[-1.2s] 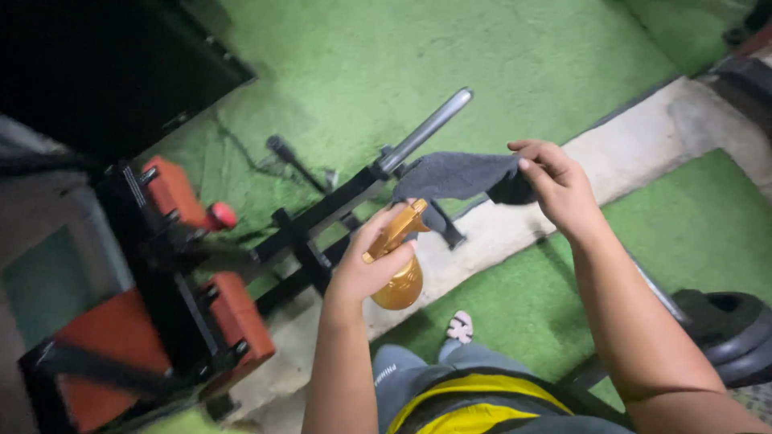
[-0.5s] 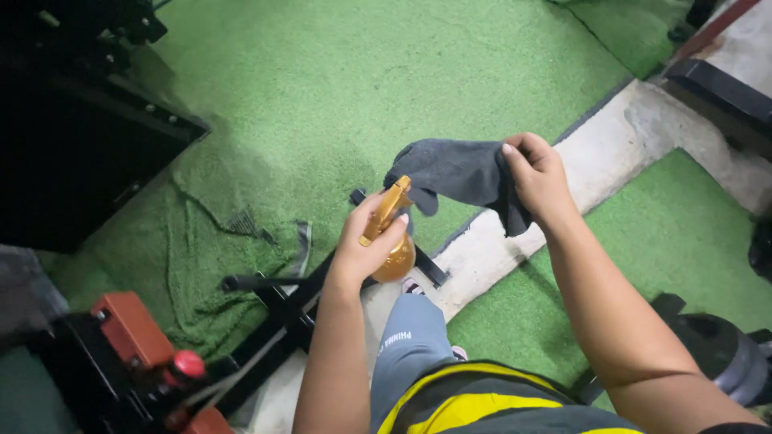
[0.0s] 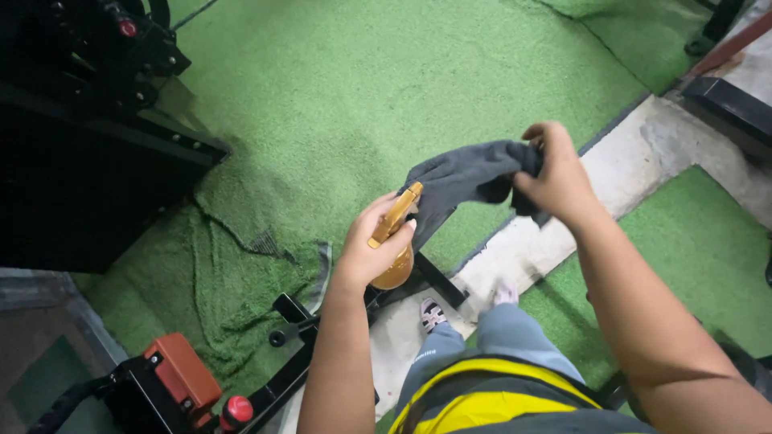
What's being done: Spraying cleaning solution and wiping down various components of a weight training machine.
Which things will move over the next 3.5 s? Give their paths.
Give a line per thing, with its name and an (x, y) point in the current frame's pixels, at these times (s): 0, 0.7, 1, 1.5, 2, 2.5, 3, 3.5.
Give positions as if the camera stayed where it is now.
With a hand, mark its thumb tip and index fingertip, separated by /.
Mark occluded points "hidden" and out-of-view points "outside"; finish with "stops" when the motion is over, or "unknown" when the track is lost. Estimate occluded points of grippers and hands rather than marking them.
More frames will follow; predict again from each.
gold spray bottle: (393, 241) (472, 112) (488, 72) (447, 4) outside outside outside outside
dark gray cleaning cloth: (470, 175) (527, 46) outside outside outside outside outside outside
left hand: (410, 224)/(406, 202) (482, 88)/(473, 74) (500, 46)/(482, 38) outside outside outside outside outside
right hand: (515, 177)/(527, 135) (569, 4)/(567, 9) outside outside outside outside outside outside

